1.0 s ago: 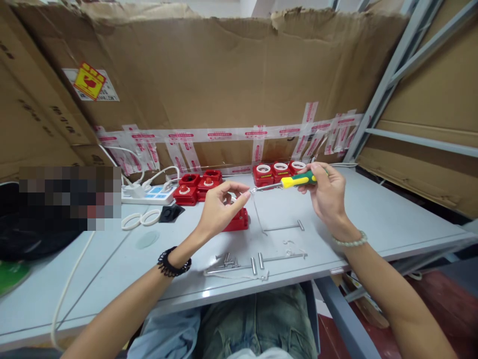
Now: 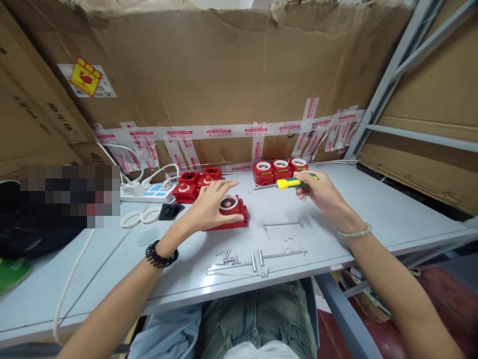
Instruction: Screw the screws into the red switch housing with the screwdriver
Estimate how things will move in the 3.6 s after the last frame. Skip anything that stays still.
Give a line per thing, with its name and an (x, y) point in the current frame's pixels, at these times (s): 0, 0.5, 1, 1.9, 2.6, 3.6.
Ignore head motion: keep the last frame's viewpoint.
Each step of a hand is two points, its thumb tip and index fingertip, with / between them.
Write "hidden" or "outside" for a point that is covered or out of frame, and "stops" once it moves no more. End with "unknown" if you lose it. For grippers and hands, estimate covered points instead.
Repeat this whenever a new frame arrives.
green and yellow screwdriver: (285, 183) (282, 185) (279, 190) (265, 204) stops
red switch housing with white ring: (228, 212) (216, 199) (217, 198) (218, 210) (222, 211) (222, 210)
small silver screw: (250, 189) (250, 192) (247, 202) hidden hidden hidden
left hand: (242, 217)/(242, 185) (223, 210)/(223, 179) (225, 210)/(222, 179) (228, 217)/(227, 195) (233, 217)/(238, 205) (234, 216)/(240, 215)
right hand: (292, 173)/(296, 181) (290, 176)/(293, 179) (286, 180)/(289, 185) (275, 203)/(277, 199) (271, 192)/(283, 201) (269, 190)/(277, 193)

